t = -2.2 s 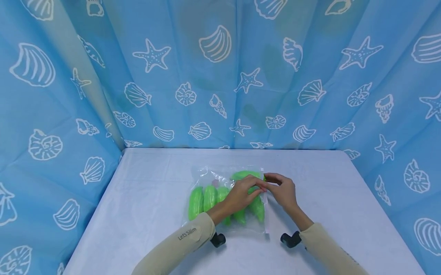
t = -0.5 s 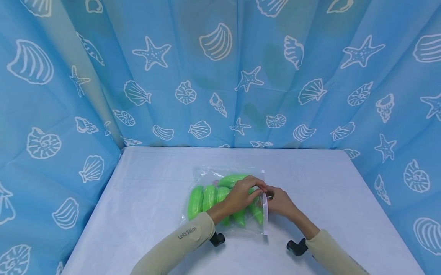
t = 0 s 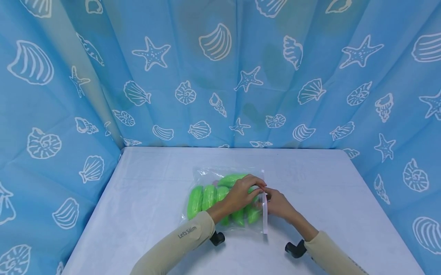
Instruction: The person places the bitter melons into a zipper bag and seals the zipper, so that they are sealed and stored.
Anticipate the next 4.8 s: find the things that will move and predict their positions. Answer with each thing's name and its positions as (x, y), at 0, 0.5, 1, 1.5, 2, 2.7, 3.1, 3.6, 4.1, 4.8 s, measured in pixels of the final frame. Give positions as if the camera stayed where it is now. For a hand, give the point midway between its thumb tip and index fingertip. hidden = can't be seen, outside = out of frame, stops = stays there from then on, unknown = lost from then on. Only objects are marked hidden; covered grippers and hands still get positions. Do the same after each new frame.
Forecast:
clear zipper bag of green bitter melons: (226, 200) (225, 200) (225, 200) (225, 199) (226, 199) (229, 201) (229, 200) (229, 200) (232, 205) (241, 211)
green bitter melon: (253, 209) (251, 210) (252, 207) (252, 207) (252, 207) (252, 207) (253, 203) (253, 203) (255, 193) (254, 181)
left hand: (266, 186) (266, 186) (266, 185) (266, 184) (270, 184) (259, 165) (260, 166) (260, 166) (246, 157) (220, 165)
right hand: (258, 194) (258, 194) (265, 197) (269, 200) (269, 208) (267, 212) (267, 225) (267, 227) (278, 207) (282, 175)

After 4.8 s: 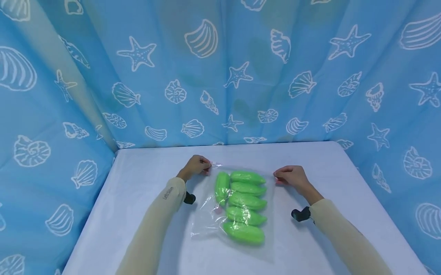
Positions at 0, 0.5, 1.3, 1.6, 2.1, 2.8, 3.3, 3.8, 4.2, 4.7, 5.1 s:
clear zipper bag of green bitter melons: (238, 208) (241, 207) (242, 201) (242, 195) (245, 178) (244, 170) (245, 173) (245, 172) (241, 171) (242, 175) (241, 175)
green bitter melon: (248, 178) (247, 175) (248, 170) (248, 165) (251, 150) (252, 153) (253, 158) (252, 156) (248, 154) (240, 154) (241, 157)
left hand: (215, 163) (214, 163) (212, 156) (212, 149) (211, 134) (205, 134) (204, 140) (205, 138) (205, 136) stops
right hand: (277, 171) (275, 166) (277, 158) (279, 151) (286, 135) (297, 139) (300, 143) (296, 142) (280, 133) (223, 134) (214, 136)

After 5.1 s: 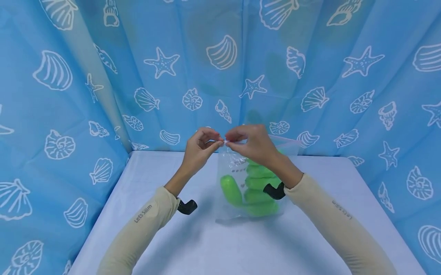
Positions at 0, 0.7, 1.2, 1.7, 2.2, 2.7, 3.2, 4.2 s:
clear zipper bag of green bitter melons: (254, 181) (254, 181) (254, 182) (253, 182) (250, 181) (250, 182) (247, 181) (244, 179)
left hand: (223, 139) (226, 141) (226, 141) (226, 142) (224, 143) (226, 145) (221, 143) (211, 142)
right hand: (229, 142) (231, 143) (233, 144) (231, 145) (235, 146) (233, 147) (240, 147) (267, 154)

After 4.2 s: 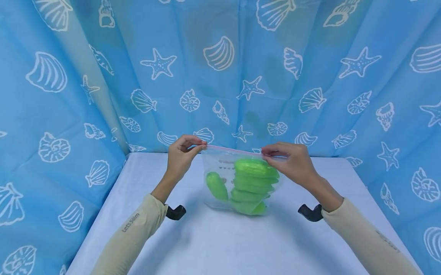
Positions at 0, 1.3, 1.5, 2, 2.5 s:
clear zipper bag of green bitter melons: (241, 181) (239, 182) (238, 182) (241, 184) (239, 206)
green bitter melon: (256, 167) (250, 167) (249, 166) (252, 173) (250, 182)
left hand: (208, 144) (201, 145) (201, 145) (196, 148) (205, 154)
right hand: (264, 155) (288, 159) (290, 158) (301, 164) (289, 167)

